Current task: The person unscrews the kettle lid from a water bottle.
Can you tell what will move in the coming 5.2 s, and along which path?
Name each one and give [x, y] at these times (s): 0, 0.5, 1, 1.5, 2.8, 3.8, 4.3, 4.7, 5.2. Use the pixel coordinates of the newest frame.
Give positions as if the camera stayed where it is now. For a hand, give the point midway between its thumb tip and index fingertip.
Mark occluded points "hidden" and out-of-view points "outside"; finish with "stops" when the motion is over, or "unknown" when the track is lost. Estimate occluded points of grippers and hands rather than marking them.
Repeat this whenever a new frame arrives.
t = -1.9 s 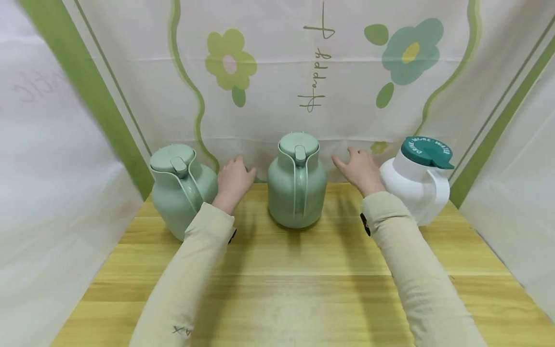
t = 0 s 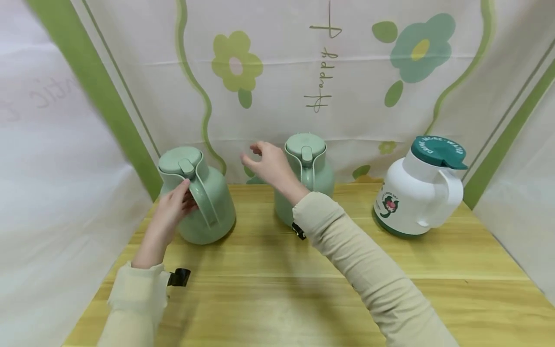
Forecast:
pale green thermos kettle: [201, 201] [202, 200] [207, 199] [219, 200] [220, 202] [227, 197] stops
pale green kettle lid with white stopper: [180, 160] [180, 159] [184, 160] [196, 161] [199, 162] [203, 161] [212, 160] stops
left hand: [190, 182] [194, 186] [196, 190] [209, 192] [211, 192] [212, 196] [215, 197] stops
right hand: [244, 150] [235, 160] [231, 162] [225, 163] [204, 163] [211, 163] [223, 158] [222, 158] [224, 151]

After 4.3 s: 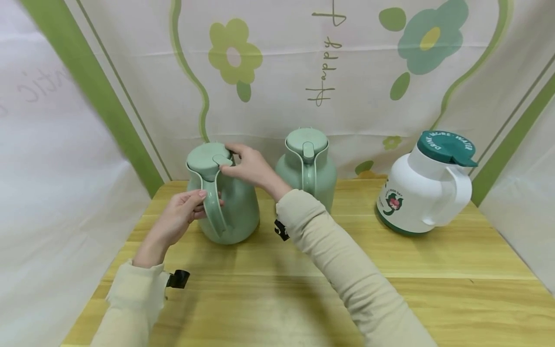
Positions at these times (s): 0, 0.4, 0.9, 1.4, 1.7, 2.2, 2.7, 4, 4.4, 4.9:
right hand: [221, 155] [220, 154] [222, 147] [207, 159] [211, 155] [214, 159] [215, 153] [208, 151] [207, 153] [204, 155]

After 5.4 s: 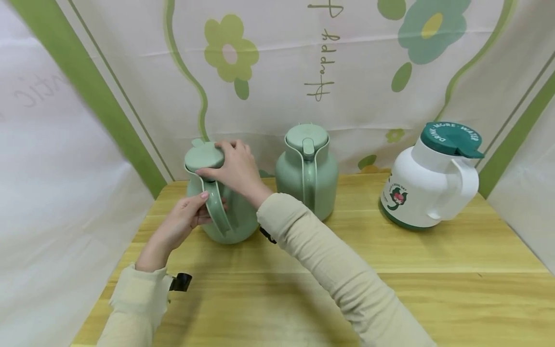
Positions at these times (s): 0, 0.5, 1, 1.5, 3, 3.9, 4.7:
right hand: [204, 156] [209, 154] [201, 155] [206, 154] [212, 156] [210, 158] [226, 150]

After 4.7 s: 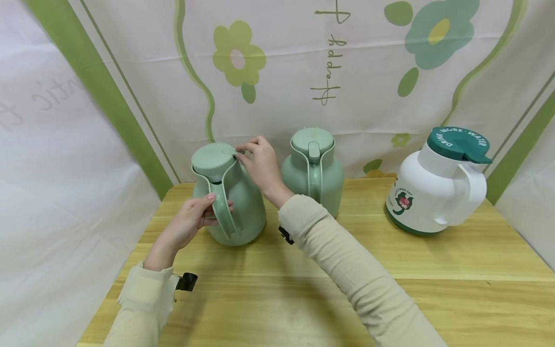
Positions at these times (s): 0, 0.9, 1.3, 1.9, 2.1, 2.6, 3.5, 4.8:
right hand: [233, 152] [214, 158] [217, 156] stops

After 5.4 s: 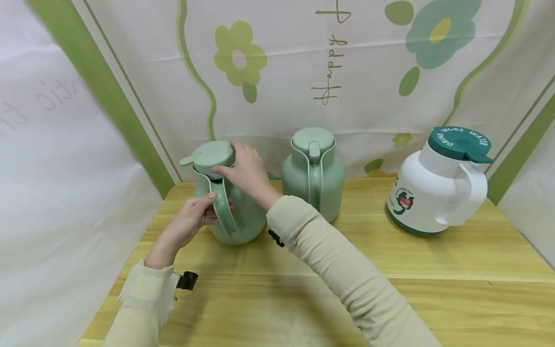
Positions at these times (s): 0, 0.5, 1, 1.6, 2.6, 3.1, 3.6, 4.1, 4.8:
pale green kettle lid with white stopper: [213, 155] [214, 156] [213, 155] [212, 155] [212, 157] [212, 156] [213, 157] [212, 156] [217, 141]
right hand: [219, 153] [222, 153] [216, 154] [217, 153] [211, 155] [211, 154] [213, 153] [210, 154] [219, 136]

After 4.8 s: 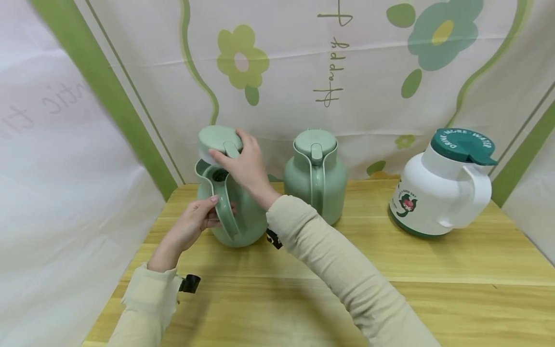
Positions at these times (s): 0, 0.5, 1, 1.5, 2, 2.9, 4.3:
pale green kettle lid with white stopper: [219, 144] [243, 143] [257, 160] [259, 165] [259, 170] [265, 181] [273, 204]
left hand: [225, 201] [225, 201] [225, 202] [224, 200] [220, 197] [216, 195] [211, 196]
right hand: [222, 138] [251, 138] [262, 154] [262, 167] [263, 173] [269, 180] [278, 203]

